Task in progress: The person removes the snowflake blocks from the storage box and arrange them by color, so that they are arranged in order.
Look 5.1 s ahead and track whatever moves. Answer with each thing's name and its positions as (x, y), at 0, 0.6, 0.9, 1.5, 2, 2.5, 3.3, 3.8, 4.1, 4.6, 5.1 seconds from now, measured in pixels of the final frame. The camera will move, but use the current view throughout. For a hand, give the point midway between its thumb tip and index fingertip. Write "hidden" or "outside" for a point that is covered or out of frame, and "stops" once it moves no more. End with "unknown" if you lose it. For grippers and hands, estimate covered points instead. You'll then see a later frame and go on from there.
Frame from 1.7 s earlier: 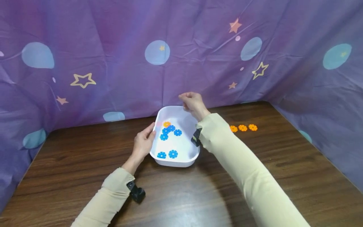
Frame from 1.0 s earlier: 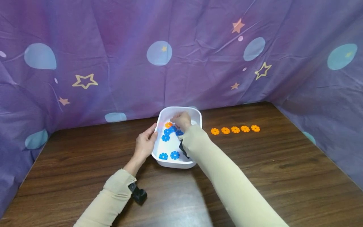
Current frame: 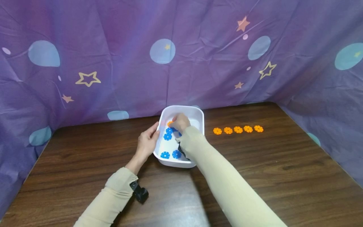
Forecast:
orange snowflake block: (170, 124) (171, 123) (171, 117) (179, 105) (213, 108) (250, 117) (270, 127) stops
right hand: (177, 124) (178, 123) (177, 117) (186, 106) (219, 108) (255, 115) (274, 127) (293, 152) stops

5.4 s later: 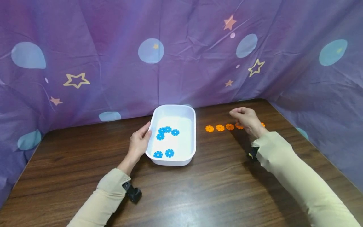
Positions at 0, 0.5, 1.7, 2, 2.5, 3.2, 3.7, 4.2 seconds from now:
blue snowflake block: (170, 153) (170, 153) (169, 153) (169, 153) (169, 154) (167, 149) (172, 130) (207, 126)
right hand: (234, 113) (183, 132) (175, 152) (175, 152) (176, 153) (174, 148) (178, 129) (211, 125)

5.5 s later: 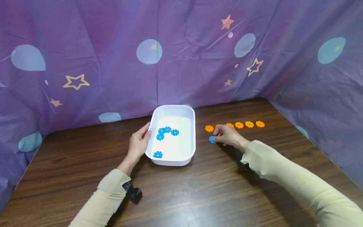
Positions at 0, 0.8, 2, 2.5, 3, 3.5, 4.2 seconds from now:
blue snowflake block: (158, 154) (158, 154) (157, 154) (156, 155) (163, 145) (194, 125) (223, 137)
right hand: (217, 137) (173, 140) (166, 153) (165, 153) (171, 142) (202, 124) (230, 134)

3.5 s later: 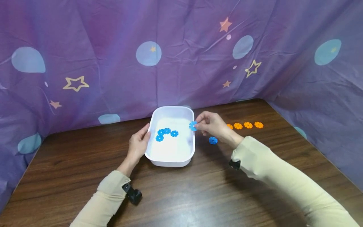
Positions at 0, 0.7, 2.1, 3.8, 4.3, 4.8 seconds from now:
blue snowflake block: (193, 126) (223, 137) stops
right hand: (201, 125) (229, 135) (228, 136) unknown

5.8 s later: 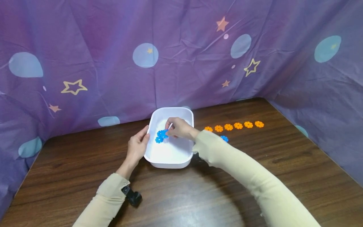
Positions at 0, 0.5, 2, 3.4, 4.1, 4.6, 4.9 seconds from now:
blue snowflake block: (165, 134) (187, 121) (234, 137) stops
right hand: (173, 132) (195, 120) (239, 135) (211, 122) (176, 124) (174, 129) (174, 131)

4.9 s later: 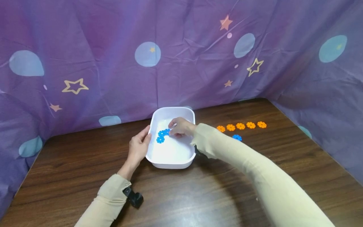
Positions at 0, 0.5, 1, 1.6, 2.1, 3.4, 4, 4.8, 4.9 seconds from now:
blue snowflake block: (167, 132) (168, 131) (169, 134) (169, 137) (174, 129) (247, 135) stops
right hand: (175, 131) (174, 132) (175, 134) (175, 135) (182, 127) (251, 133) stops

